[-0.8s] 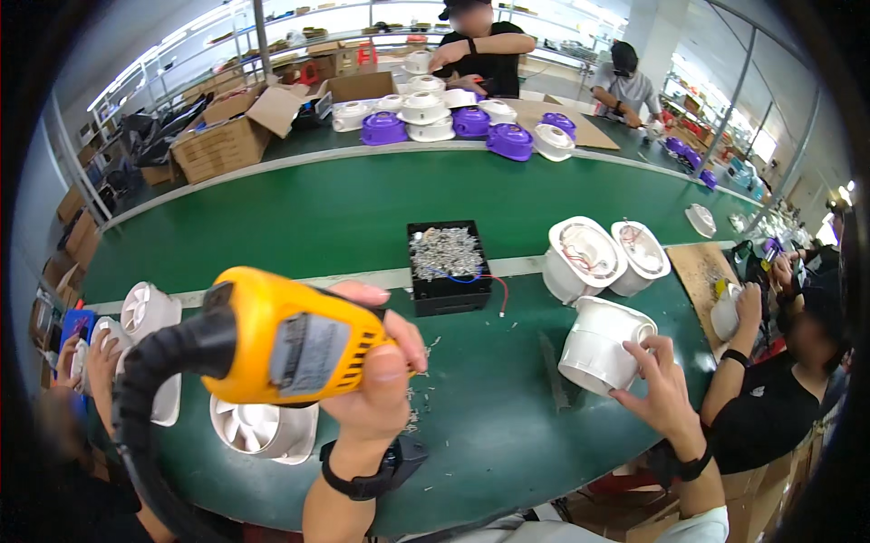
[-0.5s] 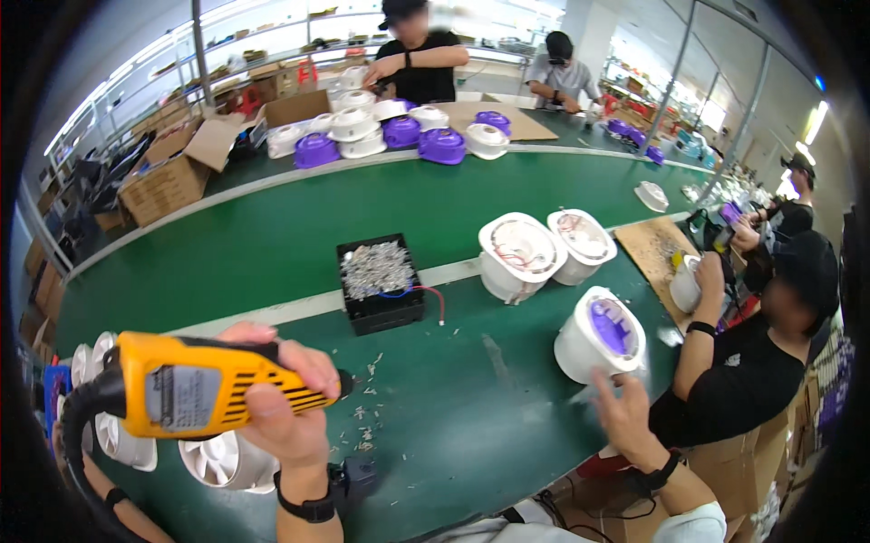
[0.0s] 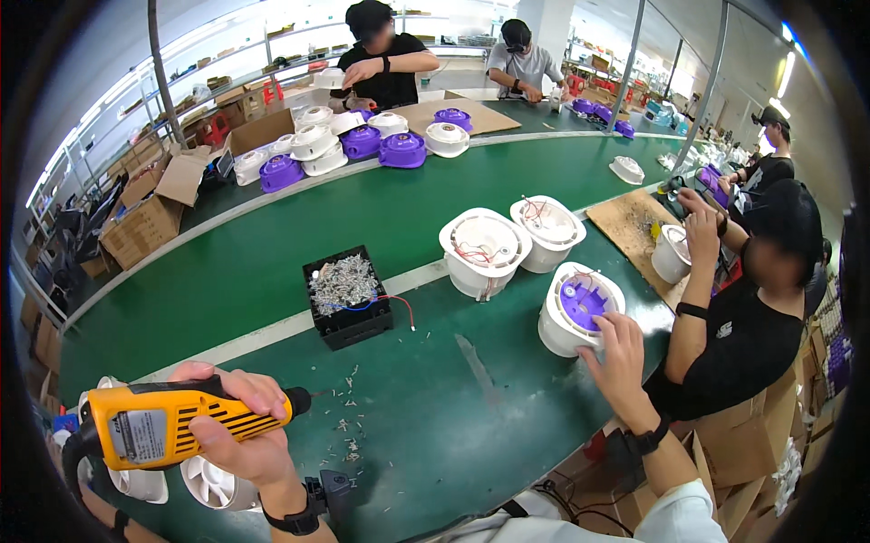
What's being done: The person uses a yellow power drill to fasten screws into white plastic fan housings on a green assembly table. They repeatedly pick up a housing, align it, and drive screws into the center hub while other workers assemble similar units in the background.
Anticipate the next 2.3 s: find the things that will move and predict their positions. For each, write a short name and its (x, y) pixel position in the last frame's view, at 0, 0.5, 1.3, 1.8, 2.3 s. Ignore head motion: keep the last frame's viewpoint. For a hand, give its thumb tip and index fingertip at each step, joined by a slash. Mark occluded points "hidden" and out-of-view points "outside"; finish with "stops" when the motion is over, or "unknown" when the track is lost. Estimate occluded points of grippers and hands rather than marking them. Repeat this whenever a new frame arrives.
yellow power drill: (179, 421) (159, 447) hidden hidden (193, 436)
white fan housing with blades: (222, 482) (222, 482) (222, 482) (243, 419) (425, 401)
left hand: (187, 423)/(203, 361) (159, 459)/(170, 378) unknown
right hand: (590, 348)/(604, 318) (466, 448)/(483, 396) (283, 475)/(250, 444) (302, 451)/(292, 427) (463, 439)/(457, 371)

